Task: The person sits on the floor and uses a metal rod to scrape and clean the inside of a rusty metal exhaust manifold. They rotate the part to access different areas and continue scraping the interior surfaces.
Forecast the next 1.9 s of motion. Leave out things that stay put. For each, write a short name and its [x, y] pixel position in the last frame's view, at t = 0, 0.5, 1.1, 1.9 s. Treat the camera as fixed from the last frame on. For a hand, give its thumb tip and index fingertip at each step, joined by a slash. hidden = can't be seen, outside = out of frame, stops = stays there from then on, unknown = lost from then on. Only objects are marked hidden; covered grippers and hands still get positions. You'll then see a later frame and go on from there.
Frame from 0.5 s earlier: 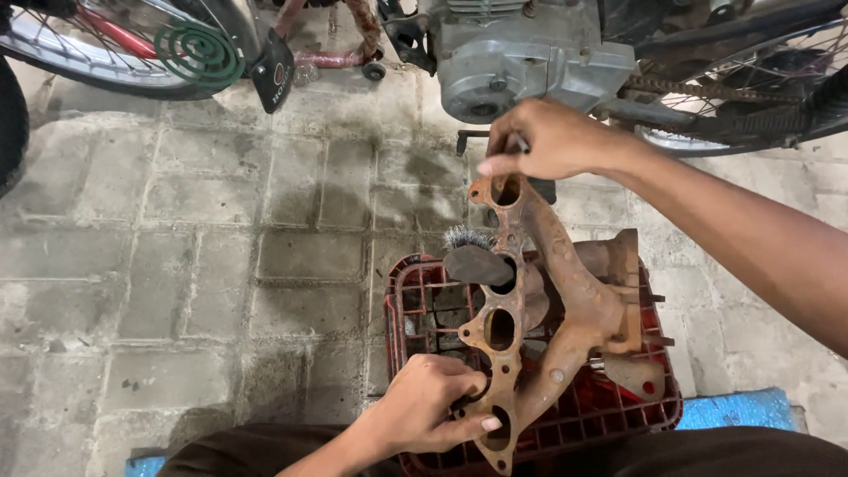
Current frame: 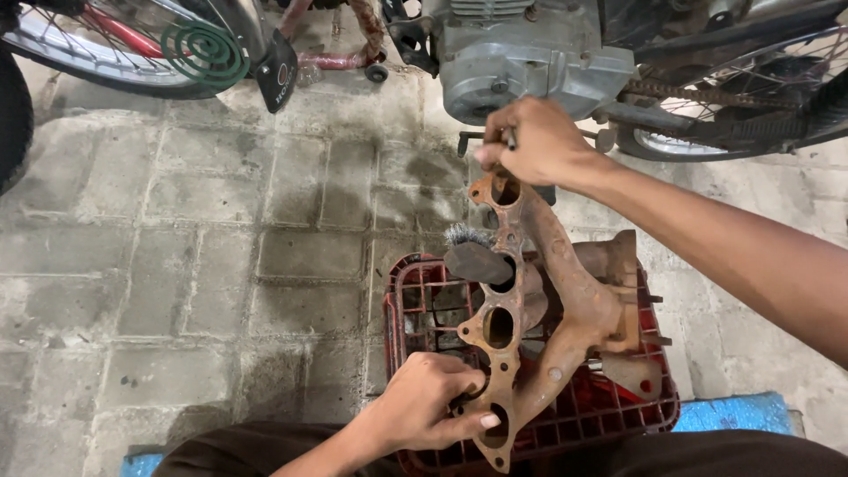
thin metal rod: [510, 140] [671, 240] [758, 272] [697, 278]
right hand: [477, 155]/[486, 157] [613, 228]/[578, 194] [707, 292]/[699, 282] [657, 288]/[654, 288]

